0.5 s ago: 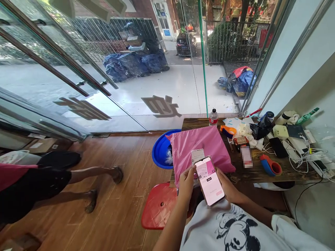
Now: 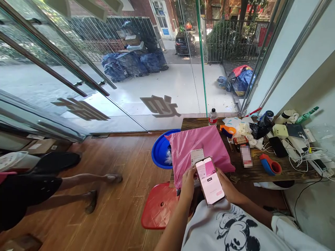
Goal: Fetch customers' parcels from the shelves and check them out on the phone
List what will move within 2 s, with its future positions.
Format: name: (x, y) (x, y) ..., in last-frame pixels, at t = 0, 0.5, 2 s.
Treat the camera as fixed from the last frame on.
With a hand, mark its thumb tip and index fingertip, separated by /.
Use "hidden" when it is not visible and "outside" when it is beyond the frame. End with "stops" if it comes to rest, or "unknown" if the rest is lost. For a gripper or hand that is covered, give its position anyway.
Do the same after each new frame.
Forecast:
left hand: (196, 167)/(201, 165) (202, 172)/(205, 167) (205, 197)/(205, 166)
right hand: (217, 171)/(207, 171) (216, 172)/(206, 172) (211, 183)/(205, 168)

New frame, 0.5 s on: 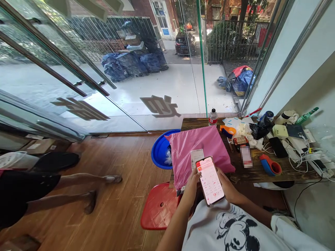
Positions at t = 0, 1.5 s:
left hand: (202, 172)/(205, 167) (205, 198)/(205, 167)
right hand: (217, 173)/(206, 172) (211, 183)/(205, 168)

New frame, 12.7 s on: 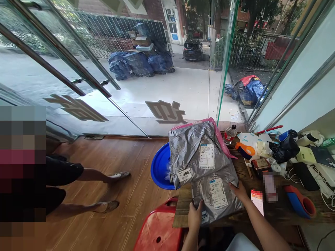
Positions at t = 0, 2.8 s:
smartphone with lit screen: (257, 202) (217, 210)
grey mailer parcel with white label: (217, 193) (197, 146)
left hand: (200, 199)/(198, 202) outside

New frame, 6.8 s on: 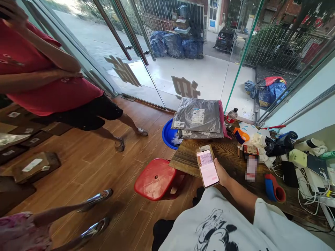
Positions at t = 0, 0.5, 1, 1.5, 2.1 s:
right hand: (213, 157)/(202, 162) (213, 157)/(202, 161) (209, 170)/(205, 162) (210, 161)/(203, 163) (213, 160)/(204, 162)

